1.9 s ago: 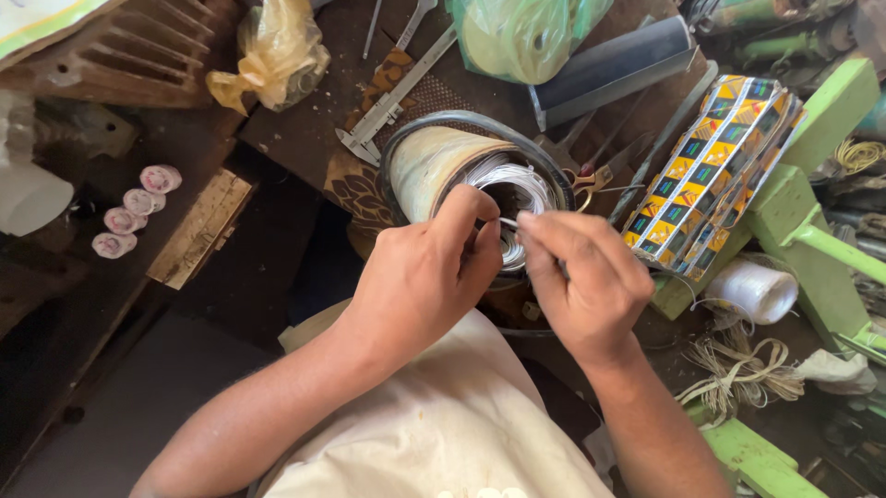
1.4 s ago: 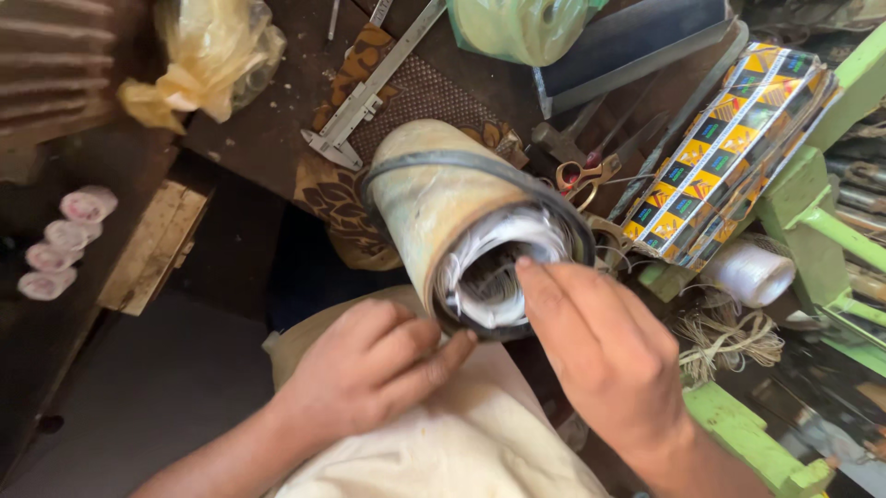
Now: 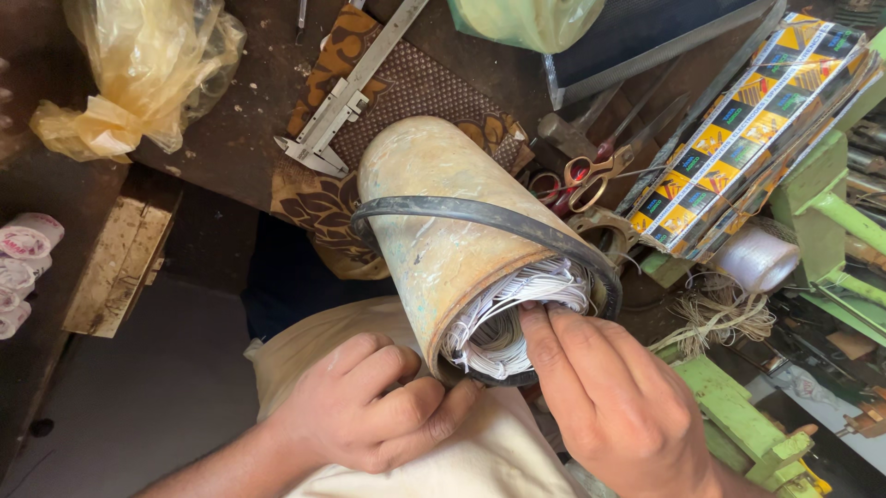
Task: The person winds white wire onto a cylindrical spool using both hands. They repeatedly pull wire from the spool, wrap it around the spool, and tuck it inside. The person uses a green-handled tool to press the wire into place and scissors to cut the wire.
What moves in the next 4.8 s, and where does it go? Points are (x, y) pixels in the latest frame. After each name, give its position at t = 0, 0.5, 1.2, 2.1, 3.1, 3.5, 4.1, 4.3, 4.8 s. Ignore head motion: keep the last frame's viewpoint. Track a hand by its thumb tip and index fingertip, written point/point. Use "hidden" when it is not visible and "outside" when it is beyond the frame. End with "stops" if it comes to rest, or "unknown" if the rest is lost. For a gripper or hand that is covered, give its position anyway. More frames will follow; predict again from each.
left hand: (433, 409)/(473, 381) (436, 406)/(472, 383) (432, 403)/(471, 381) (438, 423)/(471, 384) (438, 410)/(470, 380) (435, 410)/(468, 377) (445, 424)/(473, 393) (442, 410)/(461, 383) (433, 391)/(463, 342)
right hand: (554, 355)/(537, 303) (556, 377)/(532, 327) (554, 381)/(532, 325) (508, 304)/(507, 299) (502, 270)/(504, 264) (498, 282)/(498, 274) (482, 253)/(482, 247) (479, 248)/(480, 243) (477, 246)/(474, 237)

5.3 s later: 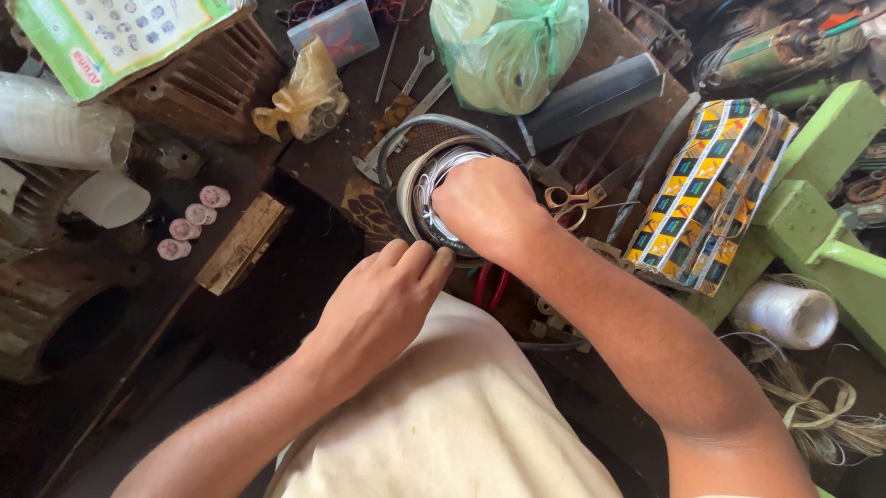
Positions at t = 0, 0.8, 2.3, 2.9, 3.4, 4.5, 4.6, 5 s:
white binding string: hidden hidden (524, 257) (440, 308) (449, 309) (615, 374) (621, 360) (606, 347)
left hand: (419, 291)/(438, 262) (434, 283)/(446, 247) (421, 279)/(417, 263) (423, 363)/(425, 350) (414, 336)/(418, 313) (460, 255)/(460, 233) (488, 232)/(484, 213) (437, 228)/(425, 214)
right hand: (465, 210)/(465, 210) (464, 210)/(464, 209) (498, 224)/(479, 208) (468, 403)/(441, 363) (483, 329)/(484, 329) (522, 406)/(518, 377) (555, 419)/(554, 392) (531, 402)/(531, 387)

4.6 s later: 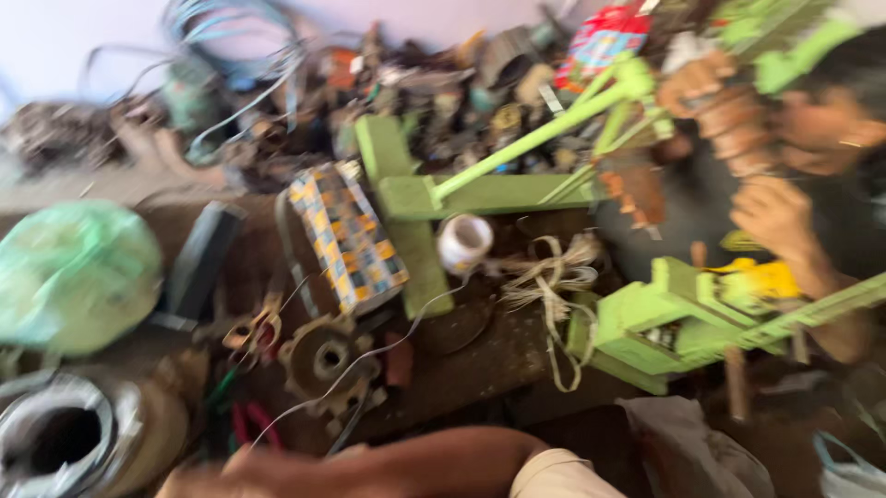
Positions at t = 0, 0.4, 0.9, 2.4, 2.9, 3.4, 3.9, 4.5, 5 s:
white binding string: (325, 394) (293, 402) (112, 491) (92, 487) (105, 480) (117, 482) (101, 497) outside outside
left hand: (156, 425)/(144, 414) (102, 471)/(80, 474) outside/(104, 489) outside outside outside outside outside outside
right hand: outside outside (118, 453)/(104, 443) (107, 424)/(76, 418) (106, 443)/(77, 438) (115, 443)/(96, 435) (99, 446)/(91, 446) (89, 450)/(68, 428) (111, 451)/(105, 451)

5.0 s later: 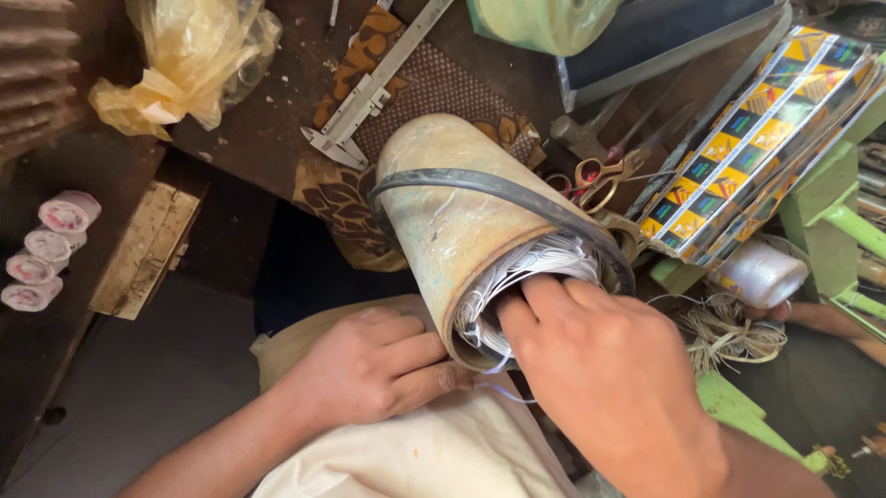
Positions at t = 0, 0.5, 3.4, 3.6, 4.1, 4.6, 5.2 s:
white binding string: (498, 382) (489, 365) (726, 419) (529, 369) (498, 366) (495, 357) (508, 361)
left hand: (448, 387)/(462, 367) (473, 412)/(490, 399) (568, 364)/(585, 349) (467, 389)/(474, 374) (488, 413)/(503, 403) (469, 408)/(491, 389) (473, 434)/(497, 411)
right hand: (534, 340)/(527, 329) (520, 314)/(526, 315) unknown

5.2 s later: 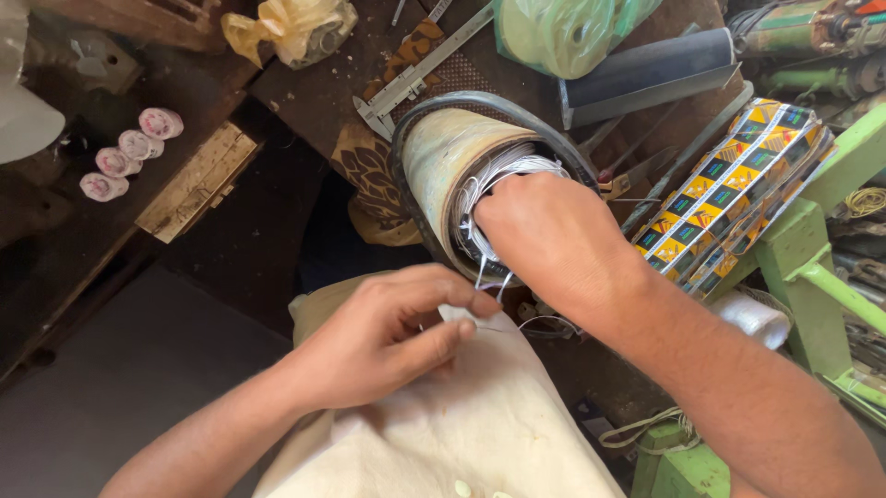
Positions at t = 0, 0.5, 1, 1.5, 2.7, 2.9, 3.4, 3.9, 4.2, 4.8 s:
white binding string: (501, 288) (501, 301) (535, 325) (563, 319) (478, 322) (480, 299) (474, 303) (469, 316) (471, 320) (461, 309)
left hand: (463, 327)/(487, 314) (474, 345)/(475, 321) (479, 327)/(477, 293) (538, 337)/(543, 284) (412, 311)/(447, 298) (412, 298)/(435, 293) (397, 306)/(399, 298) (403, 300)/(410, 295) (404, 300)/(415, 293) (405, 314)/(438, 291)
right hand: (511, 228)/(509, 231) (512, 222)/(515, 226) (627, 266)/(629, 249) (600, 334)/(590, 316) (543, 238)/(549, 223) (530, 238)/(532, 220) (537, 257)/(526, 221) (538, 289)/(525, 251) (528, 285)/(519, 250) (538, 264)/(523, 231)

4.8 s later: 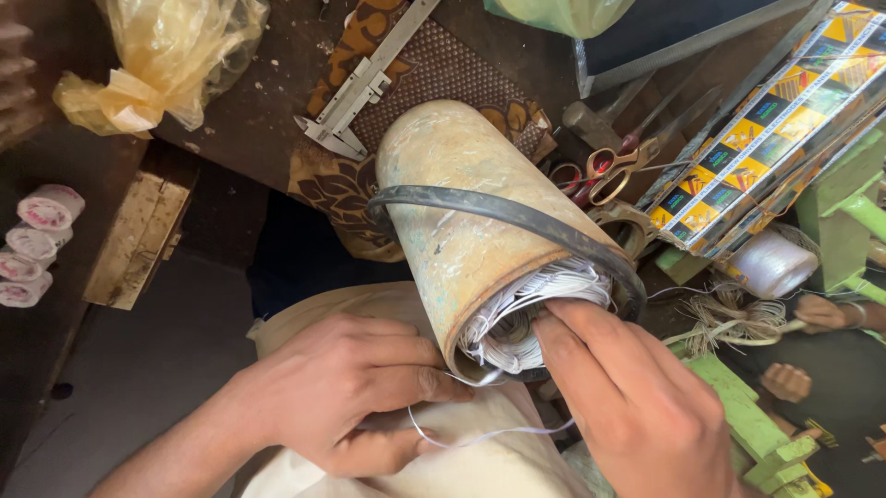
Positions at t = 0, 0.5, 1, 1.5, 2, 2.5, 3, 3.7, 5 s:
white binding string: (485, 433) (478, 413) (479, 413) (475, 421) (468, 373) (483, 350) (489, 348) (493, 363) (590, 393)
left hand: (421, 440)/(454, 395) (425, 431)/(386, 416) (424, 432)/(405, 416) (424, 437)/(405, 420) (456, 449)/(453, 418) (459, 426)/(479, 394) (458, 423)/(474, 389) (475, 417)/(491, 392) (472, 433)/(464, 420)
right hand: (568, 356)/(549, 320) (562, 357)/(543, 322) (565, 375)/(536, 331) (553, 374)/(531, 331) (525, 325)/(521, 319) (519, 271)/(518, 270) (520, 266)/(517, 258) (517, 270)/(514, 268) (791, 371)/(774, 335)

